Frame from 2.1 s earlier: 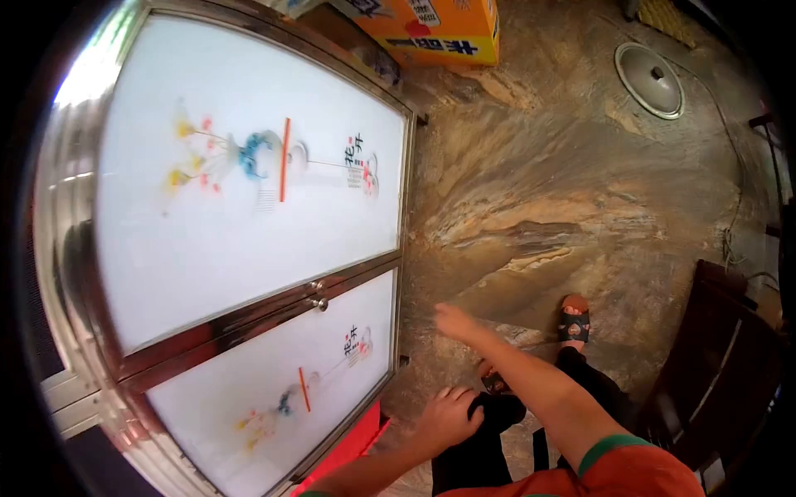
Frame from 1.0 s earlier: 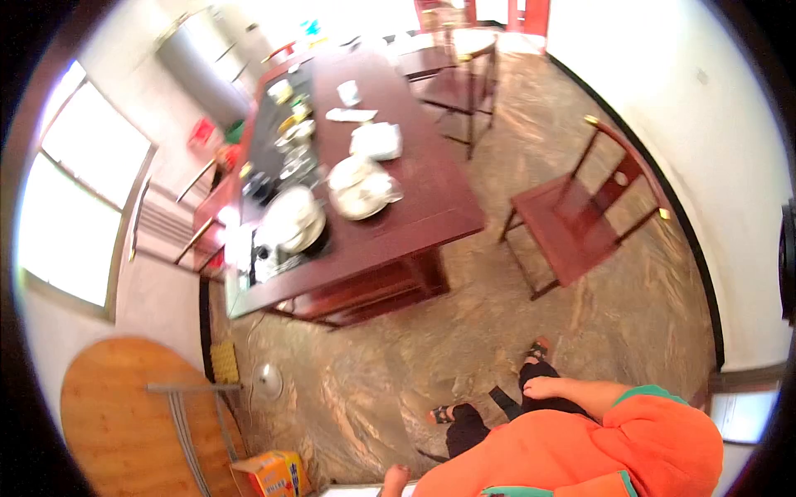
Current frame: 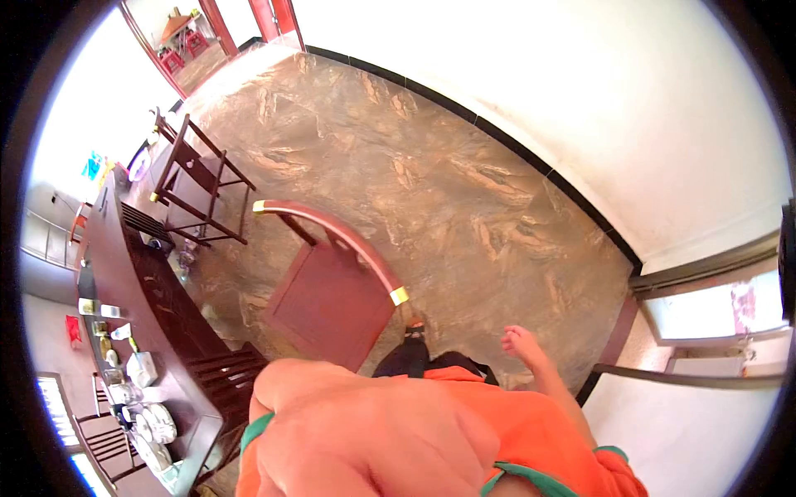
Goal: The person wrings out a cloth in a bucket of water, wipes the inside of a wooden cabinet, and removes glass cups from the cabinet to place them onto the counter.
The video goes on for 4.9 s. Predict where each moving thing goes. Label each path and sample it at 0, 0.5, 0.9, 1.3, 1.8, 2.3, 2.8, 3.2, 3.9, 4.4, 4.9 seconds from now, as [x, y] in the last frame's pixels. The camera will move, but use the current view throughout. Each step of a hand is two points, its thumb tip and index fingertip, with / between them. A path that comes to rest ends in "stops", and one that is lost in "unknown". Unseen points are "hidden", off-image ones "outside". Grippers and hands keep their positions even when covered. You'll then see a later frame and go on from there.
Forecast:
left hand: outside outside/[573, 19] outside outside [274, 64]/[271, 74] [245, 89]/[246, 92] [227, 44]/[228, 46] [230, 46]/[230, 49] outside outside outside
right hand: [511, 331]/[506, 329] [568, 318]/[568, 322] [535, 154]/[535, 157] [454, 102]/[453, 108] [368, 44]/[372, 45] [290, 36]/[292, 40] [299, 28]/[303, 30] [265, 8]/[267, 10] outside outside outside

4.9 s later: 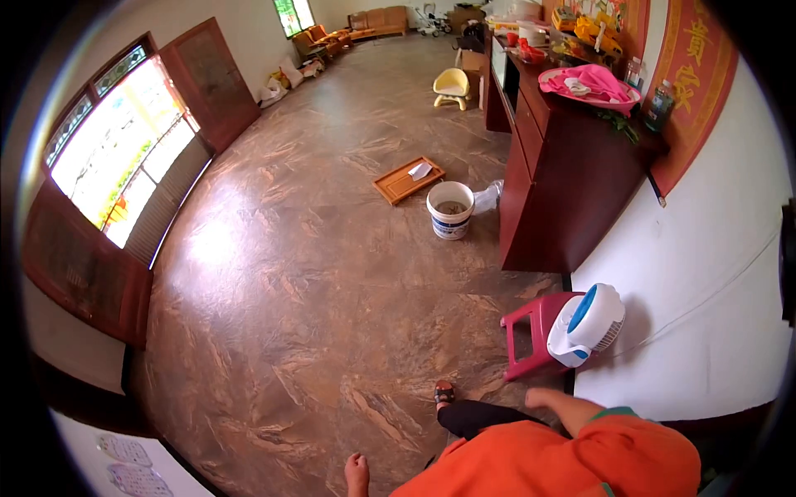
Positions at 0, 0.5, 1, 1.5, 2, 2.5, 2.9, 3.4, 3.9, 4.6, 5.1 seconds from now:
black and gold ceramic pot: hidden hidden [559, 97] [559, 97] [559, 97] [564, 96] [561, 97] [519, 89] [472, 93] [522, 47] [538, 58]
left hand: [362, 456]/[359, 454] [338, 350]/[338, 354] [338, 163]/[338, 165] [427, 126]/[430, 131] [430, 129]/[431, 133] [410, 140]/[409, 144] [419, 133]/[419, 137] [441, 114]/[440, 118] [505, 95]/[511, 92] [487, 101]/[494, 100] [516, 98]/[524, 98]
right hand: [526, 403]/[527, 403] [473, 270]/[474, 269] [452, 224]/[453, 229] [475, 133]/[481, 133] [530, 98]/[541, 92] [557, 92]/[568, 85] [553, 92]/[564, 93] [515, 83]/[523, 88] [469, 83]/[480, 100] [522, 39]/[532, 52] [545, 51]/[550, 64]

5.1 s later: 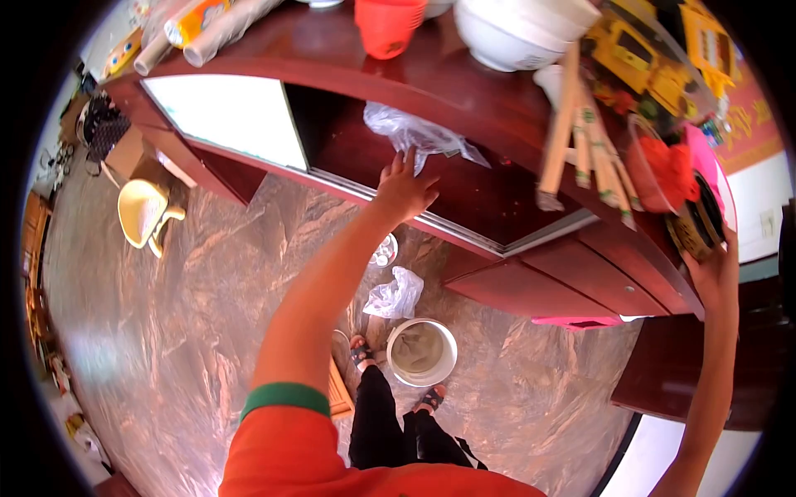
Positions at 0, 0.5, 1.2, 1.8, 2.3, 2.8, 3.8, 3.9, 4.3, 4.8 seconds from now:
thin translucent plastic bag: [419, 134] [414, 117] [354, 177] [306, 316] [269, 330] [272, 314] [451, 482] [466, 485] [493, 487] outside
clear zip bag with cards: hidden hidden [418, 112] [418, 112] [425, 109] [361, 242] [445, 393] [457, 395] [489, 400] [487, 421]
left hand: [435, 194]/[436, 174] [407, 132]/[397, 112] [293, 203]/[299, 187] [254, 332]/[248, 319] [251, 348]/[249, 335] [284, 322]/[294, 314] [452, 464]/[452, 440] [466, 469]/[467, 446] [489, 484]/[488, 462] outside/[481, 488]
right hand: [724, 224]/[700, 217] [720, 224]/[699, 222] [647, 350]/[640, 338] [425, 133]/[418, 113] [426, 109]/[427, 106] [397, 205]/[377, 204] [494, 455]/[478, 444] [498, 457]/[487, 447] [522, 464]/[522, 458] [528, 487]/[518, 484]

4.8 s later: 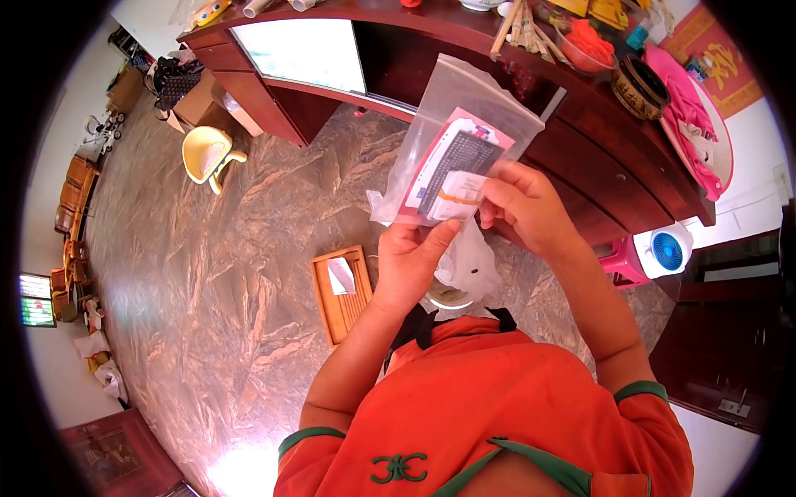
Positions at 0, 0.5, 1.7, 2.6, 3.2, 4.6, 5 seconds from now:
thin translucent plastic bag: [465, 260] [399, 219] [428, 245] [426, 254] [427, 251] [434, 224] [342, 213]
clear zip bag with cards: [456, 149] [456, 162] [438, 152] [431, 166] [429, 158] [462, 149] [465, 178]
left hand: [455, 225]/[452, 201] [430, 223]/[424, 199] [414, 212]/[415, 206] [418, 209]/[421, 196] [413, 220]/[418, 209] [433, 215]/[426, 201] [396, 201]/[399, 170]
right hand: [487, 185]/[482, 194] [473, 178]/[462, 184] [465, 165]/[434, 175] [453, 180]/[442, 184] [490, 140]/[471, 139] [532, 116]/[517, 114] [523, 158]/[496, 146]

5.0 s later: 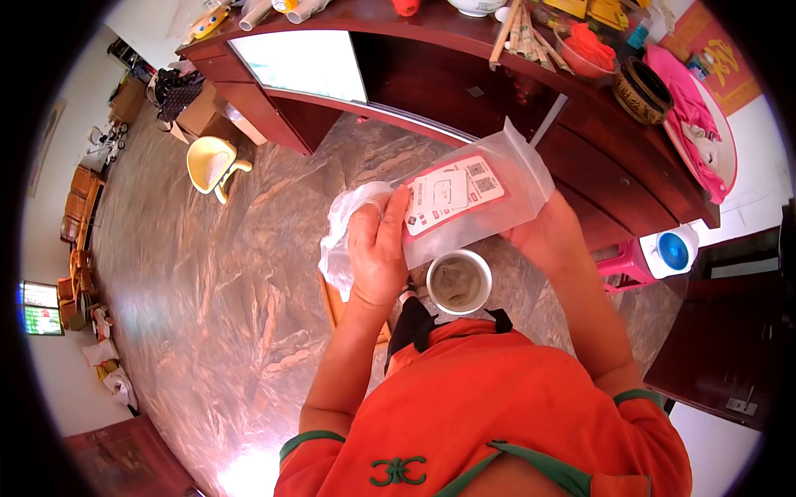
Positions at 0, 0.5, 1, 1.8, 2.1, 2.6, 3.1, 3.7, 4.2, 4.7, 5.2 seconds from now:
thin translucent plastic bag: [348, 234] [367, 238] [448, 257] [430, 260] [428, 265] [441, 260] [443, 260] [420, 226] [380, 221] [439, 187] [535, 267]
clear zip bag with cards: [469, 194] [498, 175] [498, 175] [486, 168] [486, 166] [490, 164] [502, 162] [711, 143] [694, 134] stops
left hand: [401, 220]/[403, 190] [425, 222]/[426, 193] [439, 207]/[441, 198] [426, 203]/[430, 200] [427, 201]/[430, 200] [433, 198]/[438, 195] [449, 194]/[451, 187] [372, 173]/[398, 188] [287, 184]/[307, 184] [548, 256]/[548, 214] [434, 251]/[431, 241]
right hand: [526, 176]/[499, 163] [540, 175]/[507, 165] [543, 169]/[507, 161] [545, 143]/[508, 142] [545, 136]/[507, 136] [558, 134]/[515, 134] [522, 180]/[506, 170] [725, 159]/[720, 153] [723, 141]/[729, 140] [461, 236]/[472, 193] [565, 276]/[566, 276]

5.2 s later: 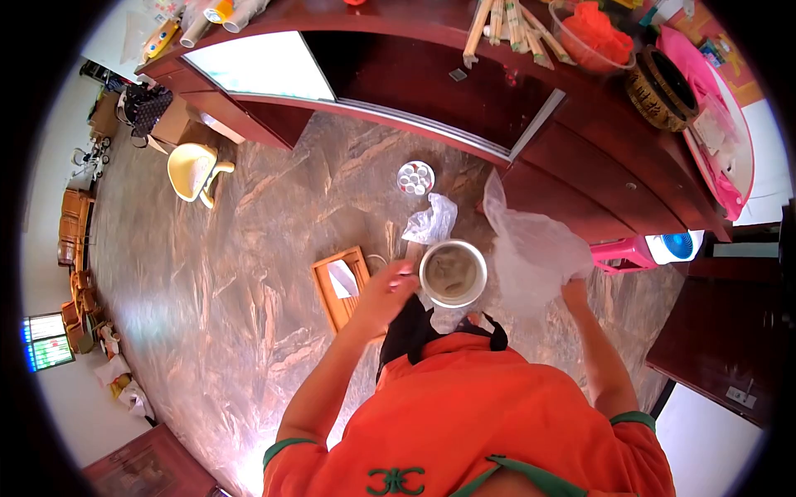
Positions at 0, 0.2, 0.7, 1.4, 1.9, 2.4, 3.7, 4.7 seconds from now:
thin translucent plastic bag: [532, 252] [554, 282] [571, 296] [574, 291] [551, 295] stops
small square packet: [458, 75] [458, 75] [458, 75] [458, 75] hidden hidden [409, 67] hidden
left hand: [413, 281]/[411, 266] [374, 271]/[372, 264] [393, 301]/[389, 296] [344, 345]/[340, 344] [276, 249]/[278, 250] [383, 136]/[390, 130] [407, 62]/[418, 64] [391, 166]/[400, 166]
right hand: [562, 277]/[564, 275] [579, 295]/[579, 299] [594, 316]/[594, 319] [582, 291]/[580, 292] [489, 280]/[492, 281] [455, 265]/[457, 263] [450, 273]/[449, 276] [452, 275]/[452, 276]

